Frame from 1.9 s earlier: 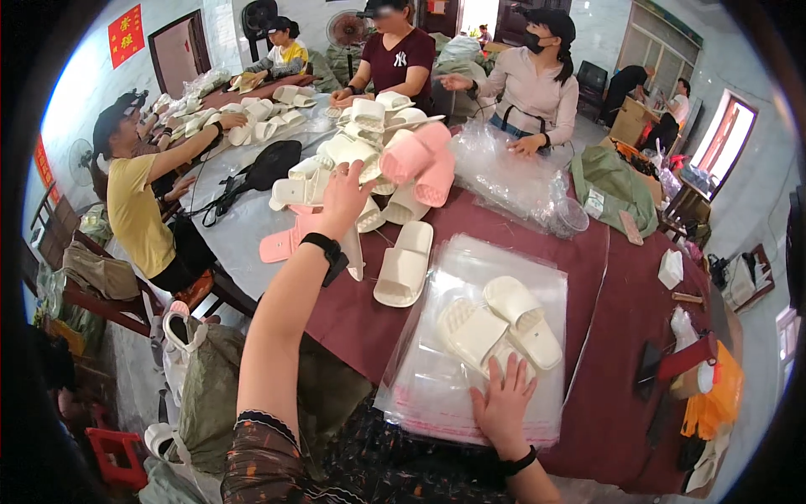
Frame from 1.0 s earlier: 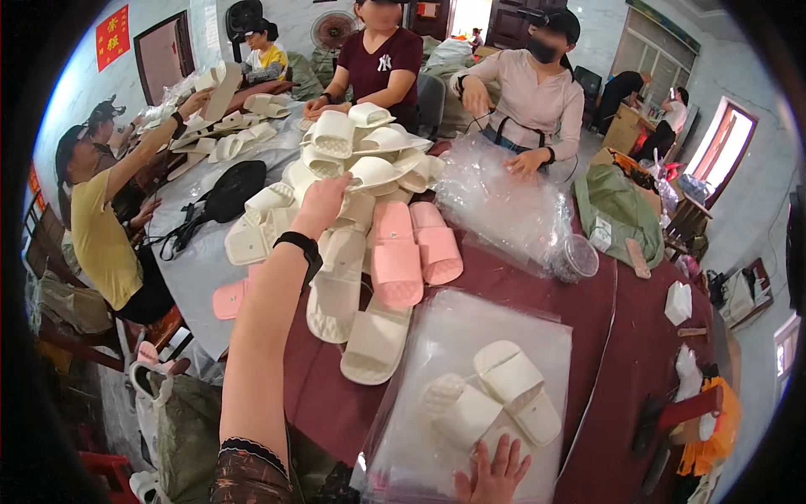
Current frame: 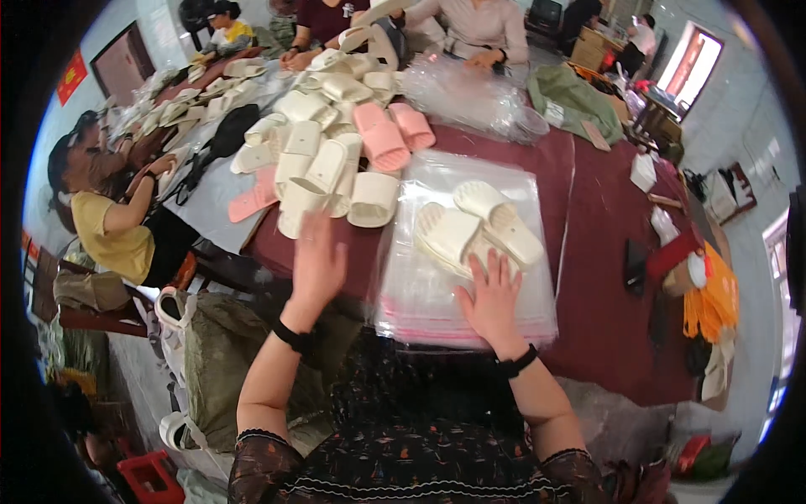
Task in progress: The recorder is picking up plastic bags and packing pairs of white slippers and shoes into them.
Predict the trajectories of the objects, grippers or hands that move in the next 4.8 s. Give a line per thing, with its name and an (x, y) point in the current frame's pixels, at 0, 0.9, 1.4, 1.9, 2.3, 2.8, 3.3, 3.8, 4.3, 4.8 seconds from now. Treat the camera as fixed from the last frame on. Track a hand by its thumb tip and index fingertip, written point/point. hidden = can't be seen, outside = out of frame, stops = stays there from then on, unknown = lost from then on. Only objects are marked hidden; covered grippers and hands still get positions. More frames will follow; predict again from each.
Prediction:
pair of white slippers: (479, 231) (478, 225) (509, 273) (574, 277) (564, 331) (492, 348) (502, 328) (484, 267) (476, 226) (465, 224)
left hand: (336, 248)/(328, 212) (436, 313)/(441, 284) (450, 307)/(459, 283) (442, 296)/(451, 283) (440, 298)/(446, 288) (451, 280)/(452, 273) (484, 308)/(488, 303) (495, 318)/(493, 320) (454, 325)/(453, 328) (408, 310)/(408, 277)
right hand: (463, 291)/(477, 258) (491, 218)/(499, 214) (520, 265)/(532, 266) (589, 277)/(586, 282) (584, 325)/(578, 318) (501, 349)/(508, 345) (501, 313)/(511, 320) (489, 277)/(496, 276) (482, 217)/(489, 227) (472, 213)/(479, 223)

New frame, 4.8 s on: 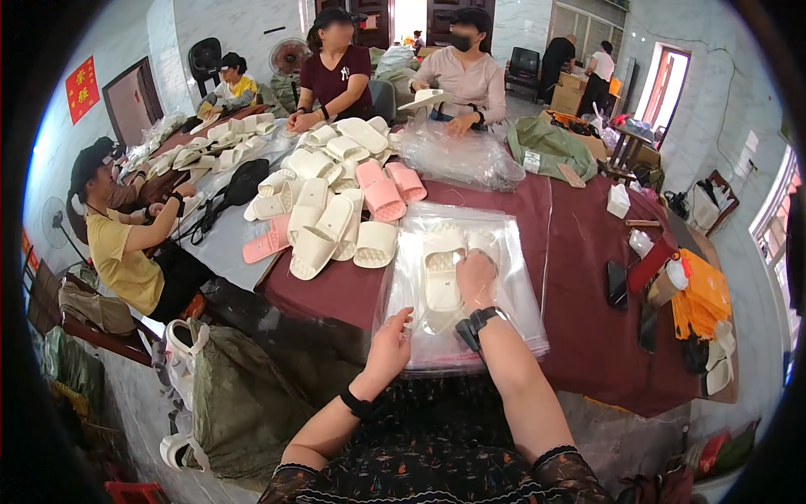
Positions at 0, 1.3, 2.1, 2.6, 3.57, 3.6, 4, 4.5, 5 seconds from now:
pair of white slippers: (456, 262) (465, 268) (470, 272) (468, 279) (470, 273) stops
left hand: (409, 336)/(408, 306) (399, 332)/(399, 302) (398, 344)/(399, 337) (402, 299)/(400, 310) (443, 326)/(449, 297) (444, 326)/(449, 297) (443, 327)/(447, 295) (422, 318)/(397, 298) (425, 291)/(429, 284)
right hand: (461, 252)/(469, 261) (525, 320)/(527, 306) (540, 333)/(535, 329) (533, 302)/(529, 304) (449, 337)/(453, 306) (447, 339)/(452, 307) (487, 315)/(498, 297) (481, 311)/(496, 298) (480, 311)/(497, 299)

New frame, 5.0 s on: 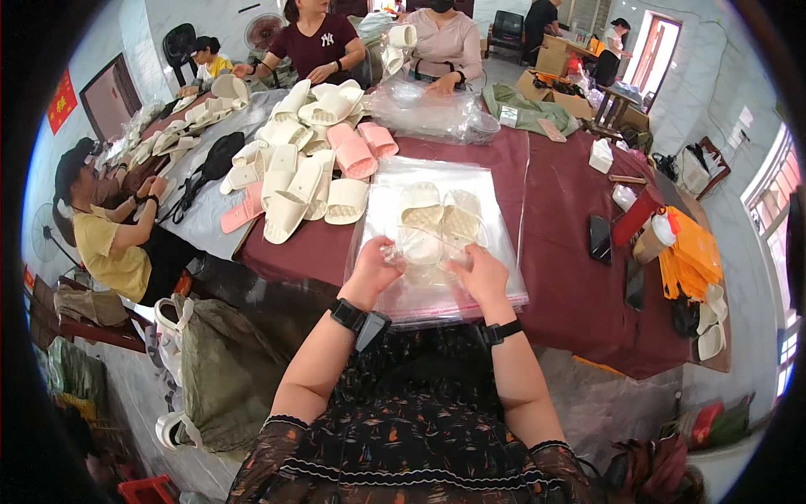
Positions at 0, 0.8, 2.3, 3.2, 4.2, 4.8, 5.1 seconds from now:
pair of white slippers: (440, 224) (465, 210) (300, 368) hidden hidden hidden hidden
clear plastic bag: (440, 224) (461, 213) (301, 370) hidden hidden hidden hidden
white slipper: (292, 199) (292, 199) (292, 199) (292, 199) (293, 209) (274, 205) (305, 214)
white slipper: (278, 174) (278, 174) (278, 174) (278, 174) (281, 169) (240, 168) (365, 197)
left hand: (393, 245)/(398, 239) (426, 265)/(438, 256) (295, 391)/(301, 390) (309, 373)/(281, 373) (291, 197)/(284, 173) (259, 199)/(259, 186) (325, 205)/(332, 203)
right hand: (450, 264)/(468, 251) (457, 266)/(477, 238) (462, 281)/(469, 254) (455, 286)/(465, 258) stops

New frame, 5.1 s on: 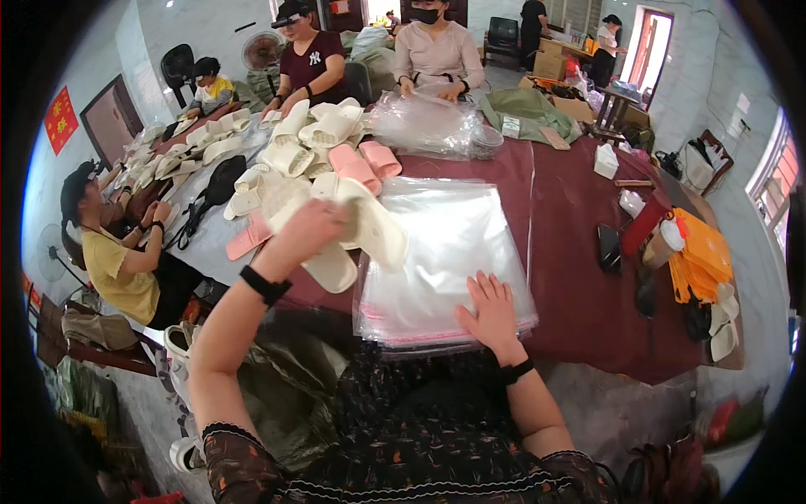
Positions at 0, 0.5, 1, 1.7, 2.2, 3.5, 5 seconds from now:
white slipper: (312, 242) (424, 263) (426, 259) (426, 259) (426, 259) (539, 344) (441, 297)
white slipper: (370, 224) (479, 270) (486, 264) (475, 264) (470, 250) (535, 374) (488, 277)
left hand: (331, 234)/(339, 231) (444, 275)/(457, 265) (430, 326)/(432, 287) (433, 323)/(435, 285) (434, 324)/(434, 284) (425, 304)/(428, 296) (451, 287)/(455, 279)
right hand: (460, 309)/(474, 280) (455, 313)/(471, 280) (465, 308)/(477, 274) (443, 266)/(466, 259) (443, 250)/(457, 248) (547, 333)/(543, 319) (461, 287)/(468, 281)

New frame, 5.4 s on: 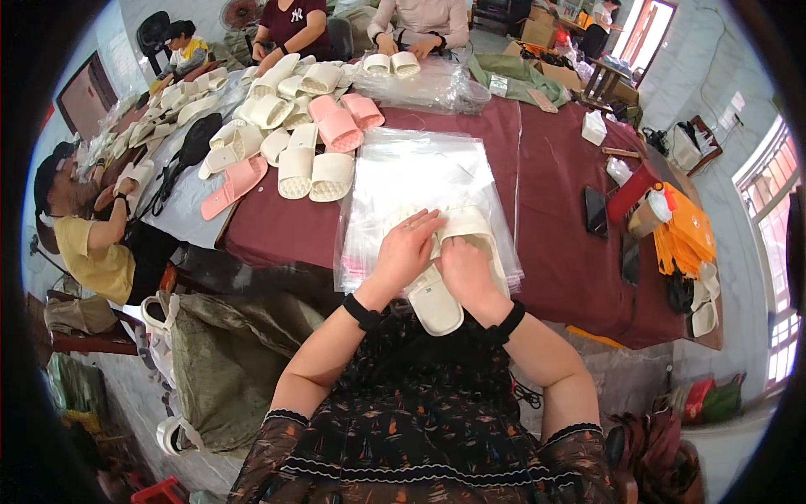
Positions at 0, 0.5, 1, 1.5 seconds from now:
white slipper: (423, 275) (422, 258) (425, 214) (433, 191)
white slipper: (471, 246) (466, 228) (456, 223) (464, 201)
clear plastic bag: (424, 208) (428, 212) (426, 166) (441, 194)
left hand: (431, 234)/(441, 216) (450, 253)/(476, 239) (375, 209)/(392, 196) (413, 246)/(453, 249)
right hand: (440, 258)/(450, 250) (444, 245)/(444, 246) (450, 206)/(455, 210) (453, 177)/(461, 182)

